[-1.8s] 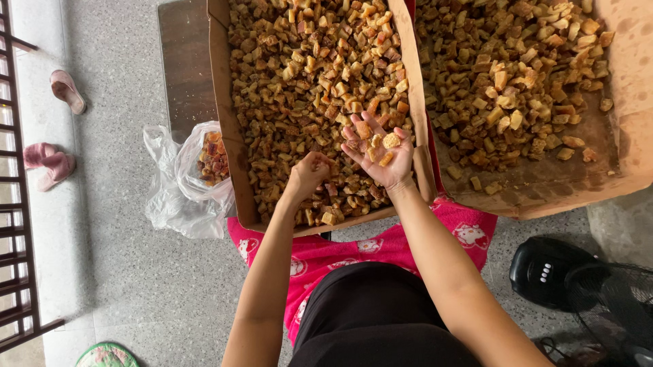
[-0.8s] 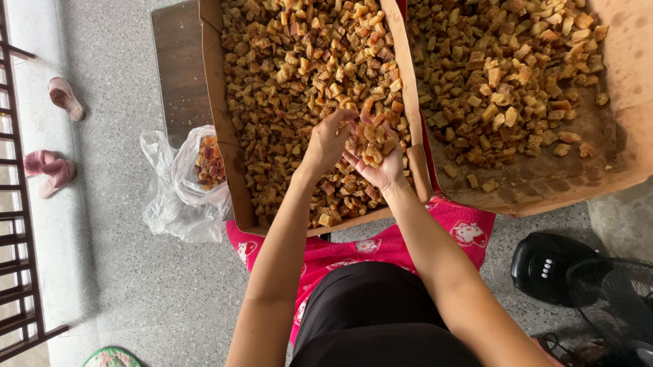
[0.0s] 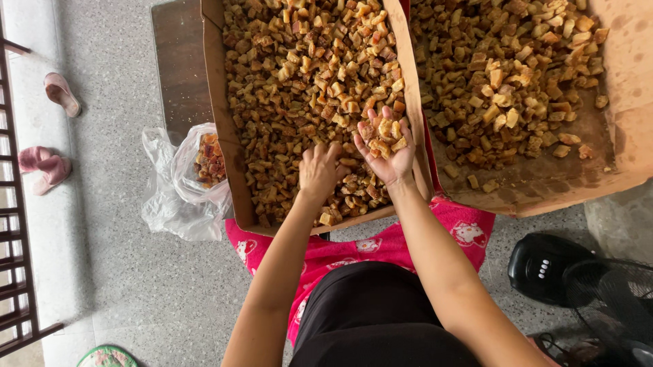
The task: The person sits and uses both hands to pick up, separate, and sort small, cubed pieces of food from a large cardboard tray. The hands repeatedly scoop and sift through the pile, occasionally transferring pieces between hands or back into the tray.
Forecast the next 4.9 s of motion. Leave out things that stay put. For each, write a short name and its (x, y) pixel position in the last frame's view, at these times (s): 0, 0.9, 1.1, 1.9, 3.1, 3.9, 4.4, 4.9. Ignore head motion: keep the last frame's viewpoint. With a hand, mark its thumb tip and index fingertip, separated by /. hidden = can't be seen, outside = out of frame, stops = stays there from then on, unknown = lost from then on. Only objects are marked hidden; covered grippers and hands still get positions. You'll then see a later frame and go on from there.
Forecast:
handful of fried food cubes: (383, 137) (376, 140) (376, 143) (466, 89) hidden hidden hidden hidden
handful of fried food cubes: hidden hidden hidden hidden hidden (362, 153) (363, 144) (384, 134)
left hand: (342, 166)/(335, 147) (357, 142)/(363, 140) (362, 138)/(377, 126) (362, 173)/(349, 144) (341, 178)/(341, 164) (359, 131)/(369, 116) (330, 124)/(340, 116) (368, 192)/(361, 161)
right hand: (404, 121)/(388, 108) (395, 122)/(370, 110) (395, 121)/(370, 110) (487, 60)/(471, 67) (361, 130)/(371, 113) (385, 122)/(353, 126) (386, 121)/(359, 120) (410, 116)/(387, 108)

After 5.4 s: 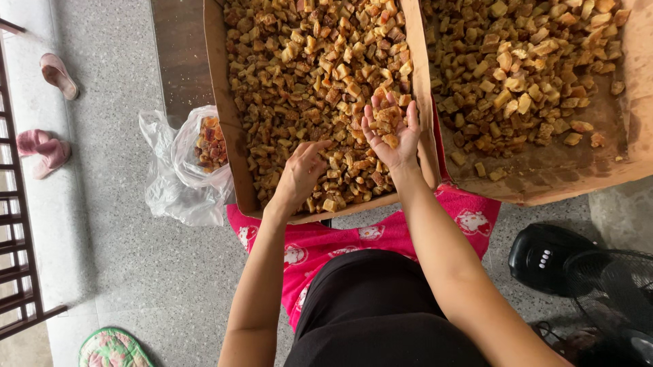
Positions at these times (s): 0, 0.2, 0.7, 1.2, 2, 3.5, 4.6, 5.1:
left hand: (324, 165)/(329, 142) (340, 160)/(347, 143) (352, 123)/(348, 124) (346, 156)/(348, 162) (343, 168)/(342, 169) (153, 221)/(142, 206) (342, 164)/(343, 136) (342, 182)/(342, 150)

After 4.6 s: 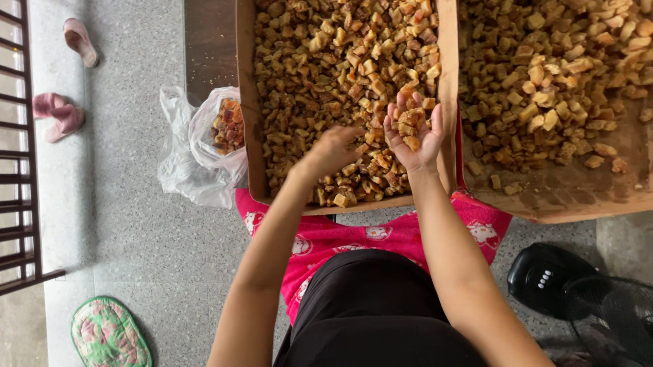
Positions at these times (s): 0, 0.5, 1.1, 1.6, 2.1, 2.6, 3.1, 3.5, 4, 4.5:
handful of fried food cubes: (410, 124) (412, 124) (412, 125) (409, 125) (409, 127) (407, 128) (400, 125) (403, 129) (406, 128) (393, 134)
left hand: (363, 156)/(367, 128) (360, 175)/(364, 143) (355, 146)/(363, 154) (312, 130)/(320, 127) (256, 120)/(258, 100) (360, 206)/(346, 158) (367, 126)/(368, 104) (399, 101)/(411, 92) (399, 126)/(403, 110) (382, 115)/(382, 110)
right hand: (441, 105)/(418, 94) (442, 105)/(421, 95) (439, 105)/(418, 96) (434, 104)/(415, 96) (435, 105)/(415, 97) (434, 105)/(414, 98) (436, 104)/(406, 94) (434, 105)/(400, 96) (426, 108)/(402, 96) (407, 112)/(391, 111)

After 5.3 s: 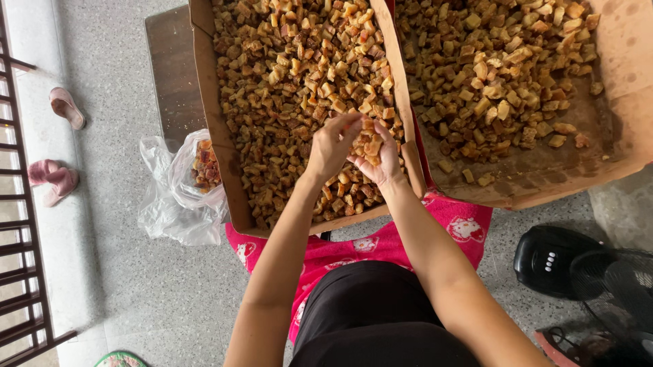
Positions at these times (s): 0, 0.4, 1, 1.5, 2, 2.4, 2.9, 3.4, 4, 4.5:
handful of fried food cubes: (367, 145) (364, 143) (404, 105) hidden hidden hidden hidden hidden hidden hidden
left hand: (356, 124)/(357, 115) (336, 128)/(339, 123) (346, 154)/(325, 130) (356, 169)/(333, 135) (375, 206)/(366, 167) (325, 181)/(320, 168) (347, 121)/(352, 110) (383, 204)/(381, 177) (352, 203)/(352, 177) (326, 137)/(328, 123)
right hand: (377, 123)/(360, 122) (376, 122)/(360, 118) (422, 83)/(410, 89) (475, 20)/(493, 8) (355, 131)/(348, 128) (367, 128)/(356, 124) (378, 122)/(351, 121) (390, 119)/(374, 115) (389, 122)/(374, 113) (387, 120)/(362, 112)

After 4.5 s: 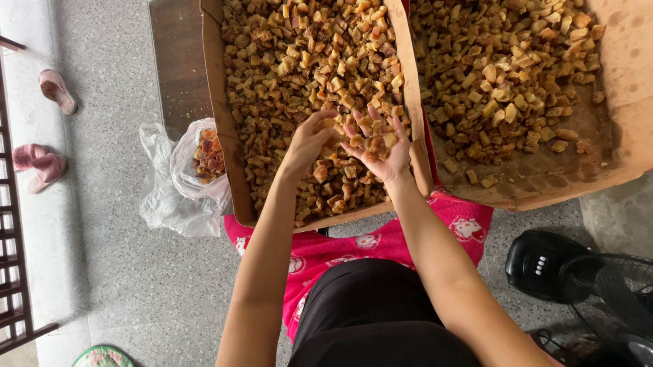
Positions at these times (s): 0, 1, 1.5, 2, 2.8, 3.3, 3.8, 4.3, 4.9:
handful of fried food cubes: (374, 139) (373, 137) (378, 135) (377, 142) (368, 143) (363, 149) (360, 156) (362, 154) (372, 140)
left hand: (334, 130)/(336, 117) (353, 184)/(336, 157) (320, 165)/(320, 163) (370, 126)/(385, 116) (351, 133)/(353, 120) (350, 126)/(353, 121) (349, 125)/(350, 120) (357, 132)/(355, 121) (354, 131)/(355, 112)
right hand: (396, 116)/(371, 107) (399, 116)/(375, 108) (402, 117)/(379, 110) (402, 117)/(369, 108) (384, 118)/(363, 120) (376, 122)/(360, 126) (370, 128)/(350, 131) (369, 126)/(356, 127) (390, 121)/(373, 110)

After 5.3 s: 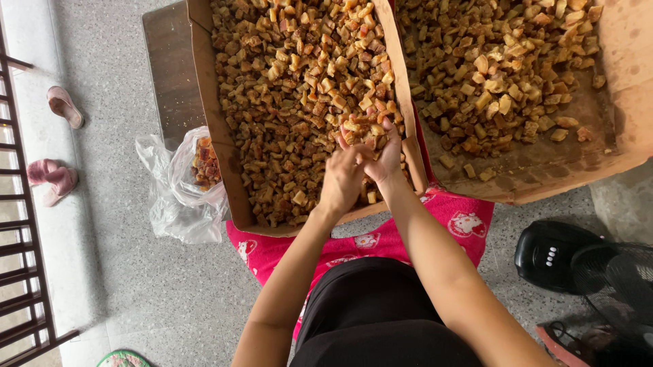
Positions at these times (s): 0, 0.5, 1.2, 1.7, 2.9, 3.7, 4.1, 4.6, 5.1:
handful of fried food cubes: (365, 133) (364, 138) (504, 29) hidden hidden hidden hidden hidden hidden
left hand: (365, 156)/(369, 149) (334, 138)/(333, 121) (342, 173)/(318, 148) (401, 183)/(390, 144) (338, 143)/(323, 121) (324, 162)/(319, 141) (340, 131)/(364, 109) (364, 176)/(357, 148) (335, 193)/(331, 164)
right hand: (386, 120)/(369, 110) (383, 117)/(367, 110) outside/(554, 6) (391, 98)/(390, 92) (384, 116)/(360, 112) (395, 117)/(366, 108) (391, 116)/(364, 115) (396, 114)/(376, 110) (393, 118)/(371, 106)

